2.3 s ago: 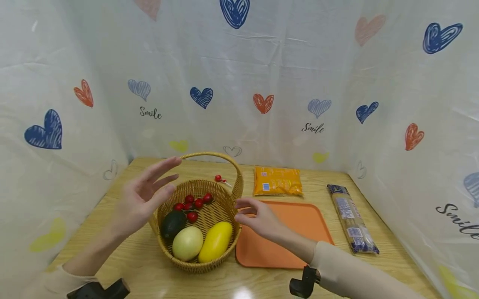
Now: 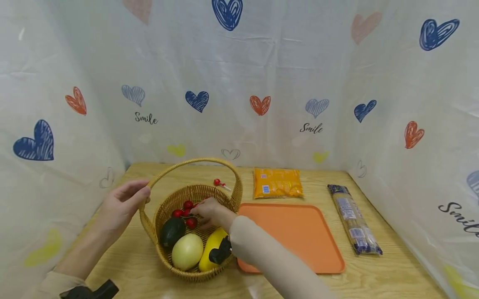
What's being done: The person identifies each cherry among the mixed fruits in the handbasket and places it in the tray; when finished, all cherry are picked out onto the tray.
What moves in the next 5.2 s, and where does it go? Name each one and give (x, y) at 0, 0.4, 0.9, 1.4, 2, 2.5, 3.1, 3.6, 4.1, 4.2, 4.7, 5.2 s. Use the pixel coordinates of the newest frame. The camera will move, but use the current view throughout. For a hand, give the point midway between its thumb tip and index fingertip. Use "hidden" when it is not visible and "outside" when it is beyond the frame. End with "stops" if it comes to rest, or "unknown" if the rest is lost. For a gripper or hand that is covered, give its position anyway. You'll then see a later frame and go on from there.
red cherry: (192, 223) (190, 225) (189, 226) (195, 222) (205, 222) (235, 218) (256, 211) (258, 217) stops
right hand: (187, 215) (183, 220) (184, 225) (189, 221) (199, 222) (230, 218) (252, 210) (254, 220) (251, 223) (252, 223) (254, 210) (244, 211)

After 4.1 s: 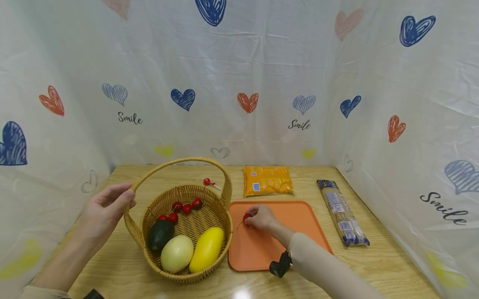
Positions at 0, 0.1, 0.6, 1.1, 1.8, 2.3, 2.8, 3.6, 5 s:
right hand: (242, 221) (242, 221) (245, 209) (234, 210) (201, 212) (184, 206) (179, 202) (184, 198) (184, 212)

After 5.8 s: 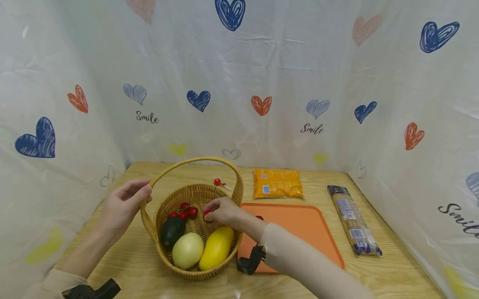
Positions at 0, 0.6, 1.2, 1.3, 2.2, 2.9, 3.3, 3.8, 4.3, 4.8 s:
red cherry: (207, 215) (225, 215) (256, 212) (260, 212) (287, 211) (286, 216) (286, 220) (286, 220) (293, 223) (293, 223)
right hand: (200, 218) (218, 216) (251, 214) (255, 213) (284, 209) (281, 216) (281, 221) (281, 220) (283, 208) (270, 208)

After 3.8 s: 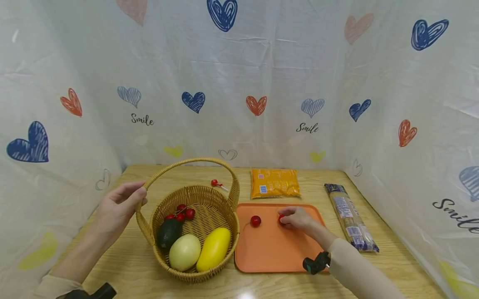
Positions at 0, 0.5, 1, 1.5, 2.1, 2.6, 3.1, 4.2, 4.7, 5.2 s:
red cherry: (189, 213) (189, 213) (189, 213) (189, 213) (189, 213) (189, 213) (189, 213) (188, 213) (189, 212) (199, 208)
right hand: (278, 220) (280, 207) (267, 208) (235, 213) (200, 216) (196, 205) (186, 201) (183, 215) (183, 215) (192, 210)

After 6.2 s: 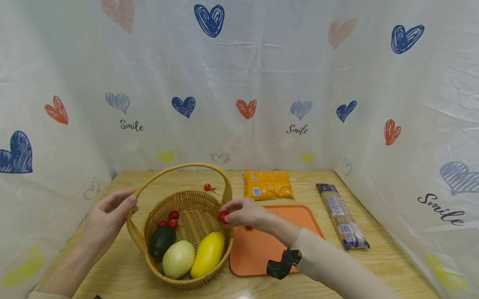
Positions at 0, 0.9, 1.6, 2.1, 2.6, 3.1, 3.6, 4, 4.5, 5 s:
red cherry: (224, 217) (294, 209) (308, 212) (304, 217) (302, 219) stops
right hand: (219, 218) (291, 211) (307, 215) (303, 220) (301, 222) (301, 219) (291, 209) (261, 212) (217, 221) (195, 221)

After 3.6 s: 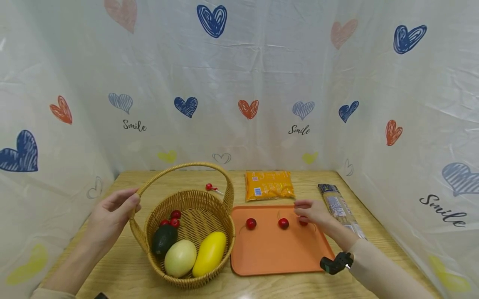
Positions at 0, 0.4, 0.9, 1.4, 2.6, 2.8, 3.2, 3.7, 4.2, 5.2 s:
right hand: (293, 210) (262, 212) (219, 221) (197, 221) (180, 206) (178, 208) (175, 213) (168, 219) (171, 223) (172, 224)

